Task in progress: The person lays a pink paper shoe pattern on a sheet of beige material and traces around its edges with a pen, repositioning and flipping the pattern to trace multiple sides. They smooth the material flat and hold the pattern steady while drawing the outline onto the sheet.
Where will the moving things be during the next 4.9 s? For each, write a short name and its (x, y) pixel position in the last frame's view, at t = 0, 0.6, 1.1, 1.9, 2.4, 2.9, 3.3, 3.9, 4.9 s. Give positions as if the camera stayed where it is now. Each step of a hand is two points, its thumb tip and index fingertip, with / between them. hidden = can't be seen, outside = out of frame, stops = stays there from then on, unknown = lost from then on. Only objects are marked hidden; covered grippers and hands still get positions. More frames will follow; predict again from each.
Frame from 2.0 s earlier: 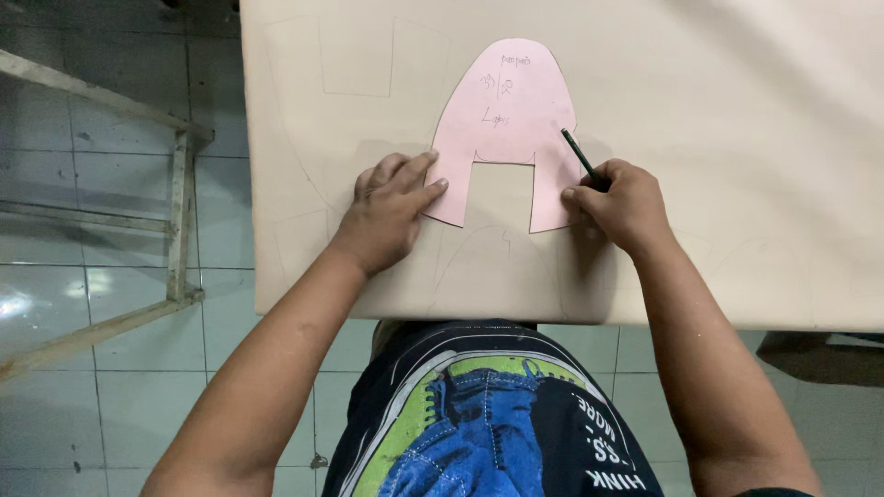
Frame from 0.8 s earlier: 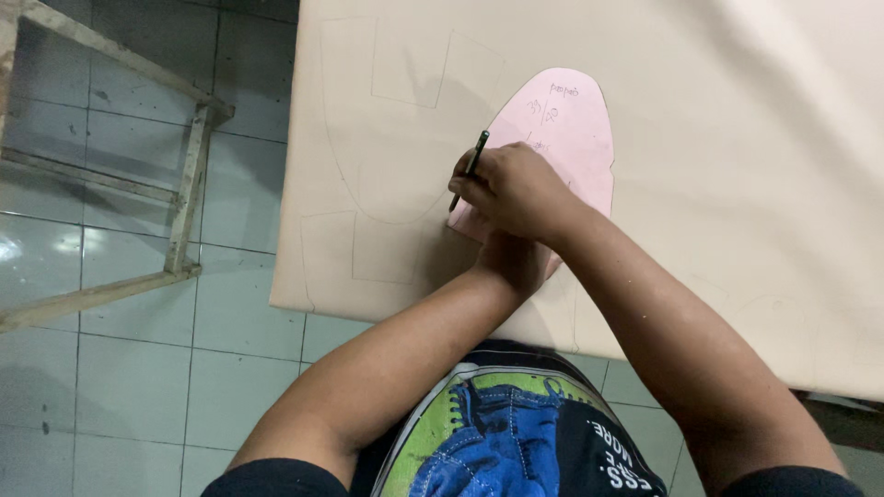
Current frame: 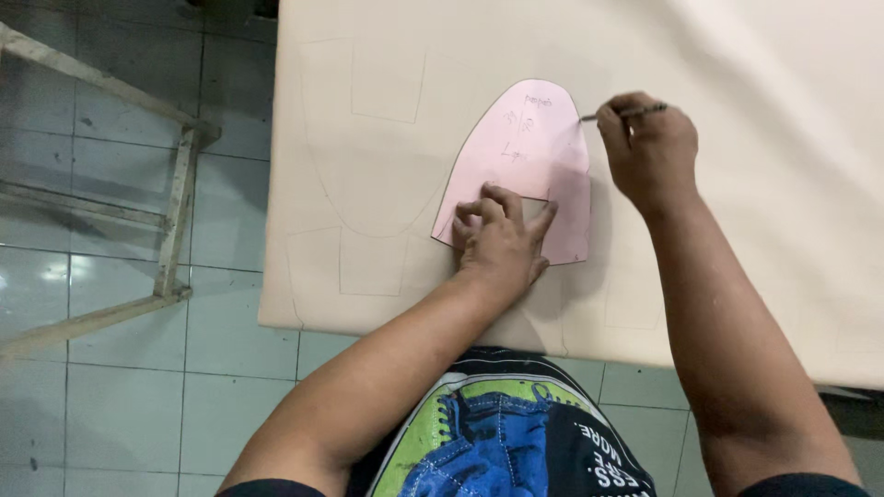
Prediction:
pink paper shoe pattern: (525, 159) (513, 162) (513, 162) (524, 161) (525, 159) (519, 158) (523, 188) (647, 283) (632, 204)
dark green pen: (624, 113) (617, 283) (567, 287) (519, 216) (506, 275) (502, 247) (601, 235) (757, 284) (718, 186)
left hand: (545, 264)/(553, 203) (528, 258)/(541, 205) (487, 225)/(511, 184) (466, 211)/(476, 208) (461, 201)/(472, 196) (459, 212)/(465, 185) (488, 250)/(469, 214) (575, 235)/(599, 222) (580, 224)/(572, 166)
right hand: (602, 113)/(607, 113) (596, 274)/(602, 272) (546, 280)/(552, 275) (502, 211)/(505, 201) (489, 275)/(492, 263) (479, 244)/(483, 239) (589, 239)/(600, 222) (717, 274)/(714, 264) (697, 209)/(697, 209)

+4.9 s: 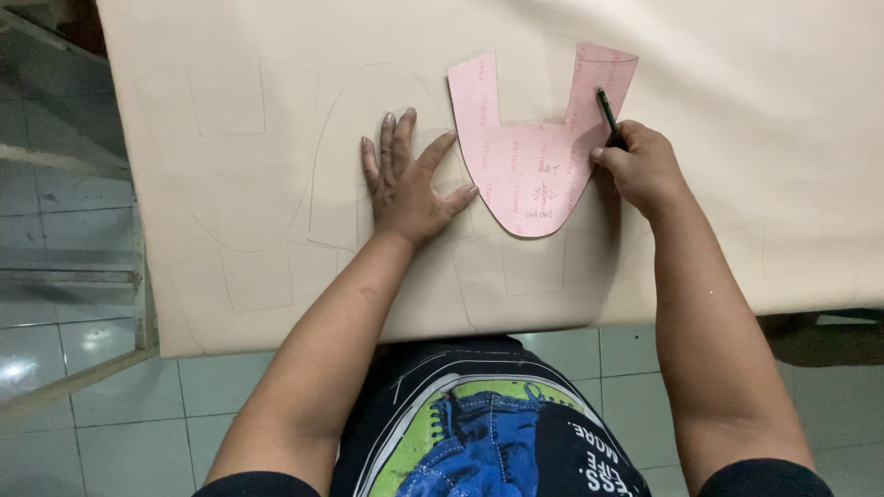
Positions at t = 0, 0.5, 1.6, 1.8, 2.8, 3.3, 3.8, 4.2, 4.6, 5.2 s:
pink paper shoe pattern: (535, 163) (534, 161) (526, 154) (527, 157) (483, 116) (553, 180) (543, 157) (535, 158) (563, 164) (564, 162)
dark green pen: (612, 124) (608, 123) (604, 114) (603, 112) (495, 133) (449, 83) (485, 20) (535, 71) (580, 93) (589, 25)
left hand: (475, 194)/(452, 137) (477, 199)/(459, 116) (487, 204)/(464, 140) (495, 217)/(472, 153) (524, 217)/(518, 186) (515, 194)/(508, 148) (486, 168)/(489, 109) (500, 197)/(493, 135) (517, 172)/(525, 139) (503, 185)/(564, 115)
right hand: (598, 152)/(600, 153) (598, 152)/(609, 151) (585, 140)/(602, 134) (585, 140)/(603, 134) (485, 152)/(492, 151) (438, 102)/(450, 100) (467, 33)/(474, 34) (510, 76)/(512, 79) (562, 103)/(569, 108) (567, 34)/(570, 38)

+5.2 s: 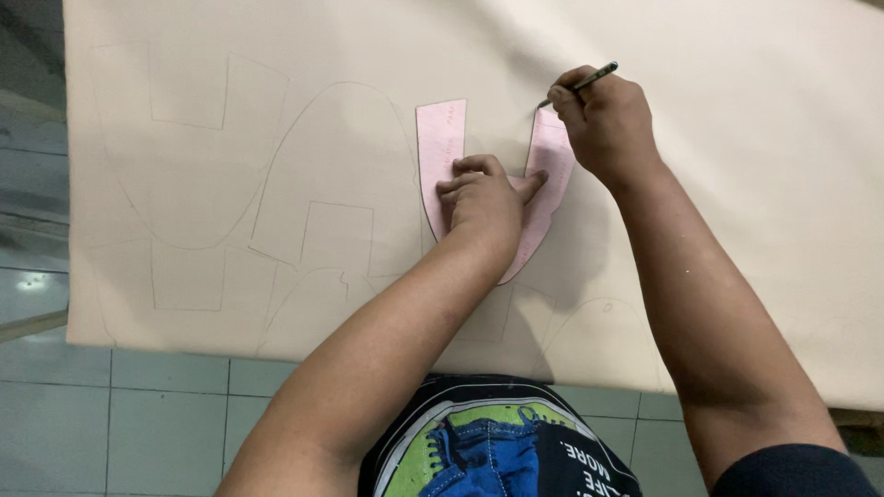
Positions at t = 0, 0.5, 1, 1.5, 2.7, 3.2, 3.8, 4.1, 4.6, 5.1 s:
pink paper shoe pattern: (533, 215) (528, 220) (507, 213) (497, 201) (582, 189) (554, 200) (552, 206) (550, 207) (551, 207) (558, 211)
dark green pen: (579, 86) (630, 147) (551, 294) (466, 249) (662, 228) (630, 221) (628, 225) (632, 222) stops
left hand: (468, 227)/(542, 168) (477, 236)/(542, 185) (463, 226)/(498, 175) (444, 192)/(449, 182) (482, 225)/(497, 195) (465, 272)/(468, 254) (462, 277)/(467, 263) (462, 278)/(465, 264) (463, 283)/(468, 267) (472, 284)/(475, 269)
right hand: (555, 90)/(559, 93) (604, 143)/(608, 140) (534, 288)/(538, 280) (446, 251)/(449, 241) (628, 242)/(634, 239) (597, 246)/(615, 234) (598, 250)/(613, 233) (598, 250)/(613, 246) (600, 247)/(612, 243) (607, 252)/(618, 251)

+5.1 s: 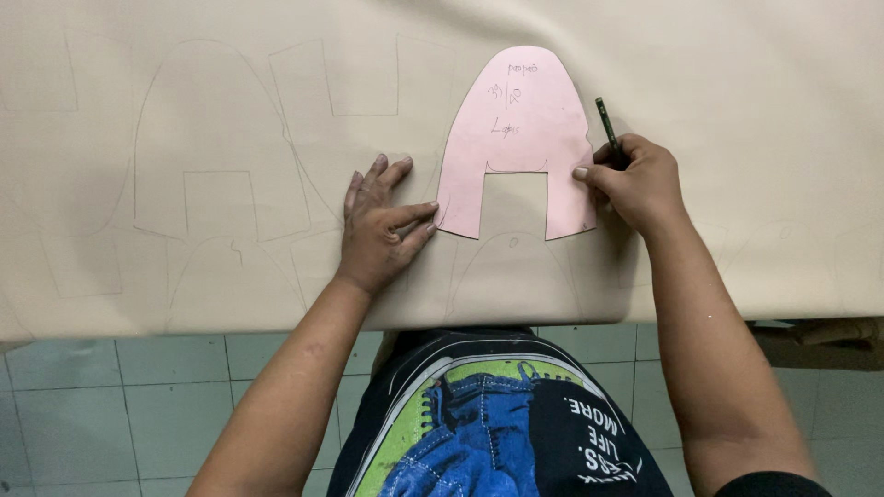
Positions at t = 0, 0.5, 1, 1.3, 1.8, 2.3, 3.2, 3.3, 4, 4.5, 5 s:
pink paper shoe pattern: (517, 133) (529, 134) (531, 131) (530, 131) (528, 133) (526, 133) (524, 132) (525, 132) (528, 125) (548, 105) (521, 134)
dark green pen: (610, 135) (622, 133) (623, 130) (623, 129) (622, 130) (620, 130) (611, 132) (609, 137) (464, 172) (458, 119) (611, 35)
left hand: (434, 229)/(435, 212) (449, 227)/(451, 213) (450, 226)/(452, 212) (450, 226)/(452, 214) (451, 227)/(450, 214) (448, 226)/(449, 212) (472, 202)/(472, 195) (508, 203)/(492, 175) (551, 206)/(530, 175) (571, 205)/(533, 153) (573, 211)/(564, 143)
right hand: (580, 172)/(594, 169) (590, 170)/(603, 169) (591, 171)/(606, 169) (591, 169)/(607, 169) (591, 169)/(605, 168) (589, 169)/(602, 170) (582, 168)/(601, 170) (582, 170)/(605, 174) (453, 192)/(453, 188) (451, 137)/(458, 134) (584, 41)/(590, 40)

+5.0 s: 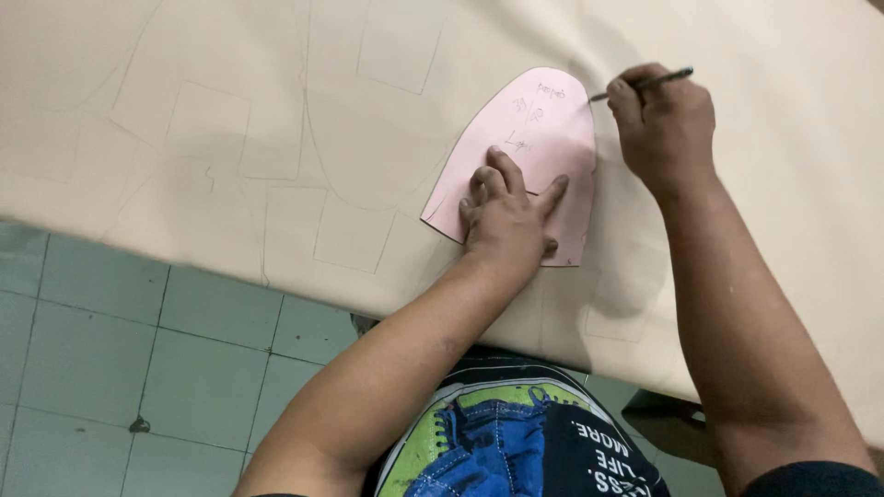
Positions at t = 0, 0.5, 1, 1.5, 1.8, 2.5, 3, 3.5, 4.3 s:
pink paper shoe pattern: (526, 155) (513, 160) (512, 162) (513, 165) (516, 167) (521, 164) (521, 167) (519, 166) (518, 181)
dark green pen: (641, 84) (617, 280) (586, 308) (551, 308) (563, 235) (507, 247) (492, 285) (462, 270) (597, 315)
left hand: (555, 246)/(566, 177) (541, 254)/(550, 185) (528, 240)/(542, 186) (528, 241)/(540, 187) (488, 219)/(522, 176) (454, 196)/(488, 160) (450, 189)/(487, 161) (451, 192)/(483, 162) (430, 233)/(436, 225)
right hand: (614, 81)/(620, 83) (595, 269)/(600, 263) (562, 296)/(569, 291) (528, 299)/(534, 290) (543, 223)/(551, 220) (488, 241)/(489, 230) (472, 282)/(471, 268) (445, 266)/(442, 253) (586, 331)/(579, 319)

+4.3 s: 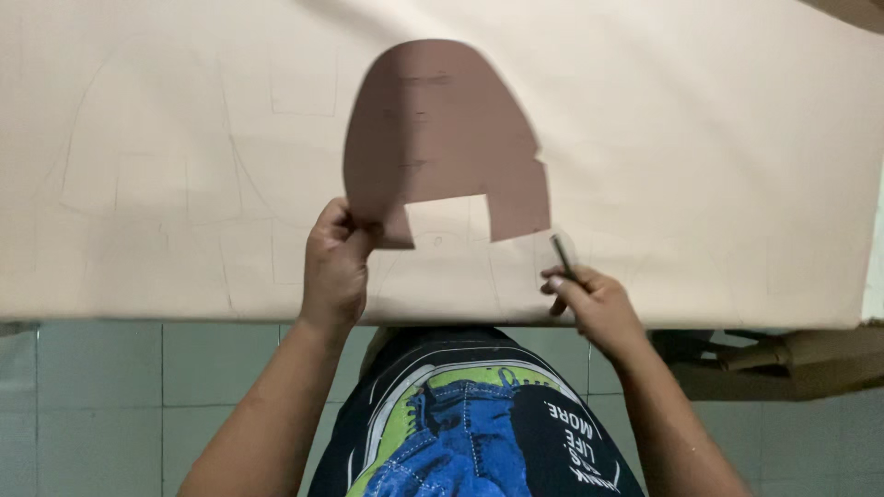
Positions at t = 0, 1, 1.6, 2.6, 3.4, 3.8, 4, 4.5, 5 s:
pink paper shoe pattern: (442, 149) (362, 214) (692, 383) (656, 239) (650, 245) (586, 147) (553, 147) stops
dark green pen: (565, 265) (649, 311) (798, 381) (719, 252) (732, 244) (683, 144) (645, 132) (636, 133) (629, 135)
left hand: (373, 221)/(378, 212) (380, 310)/(370, 275) (583, 401)/(616, 388) (288, 188)/(244, 158) (358, 182)/(320, 142) (470, 187)/(461, 146) (490, 185)/(480, 135) (506, 193)/(480, 128) (512, 206)/(481, 127)
right hand: (558, 282)/(550, 274) (640, 325)/(644, 302) (746, 390)/(738, 373) (680, 260)/(700, 250) (696, 257)/(700, 256) (642, 161)/(644, 165) (603, 156)/(613, 153) (600, 165)/(611, 154) (600, 166)/(616, 157)

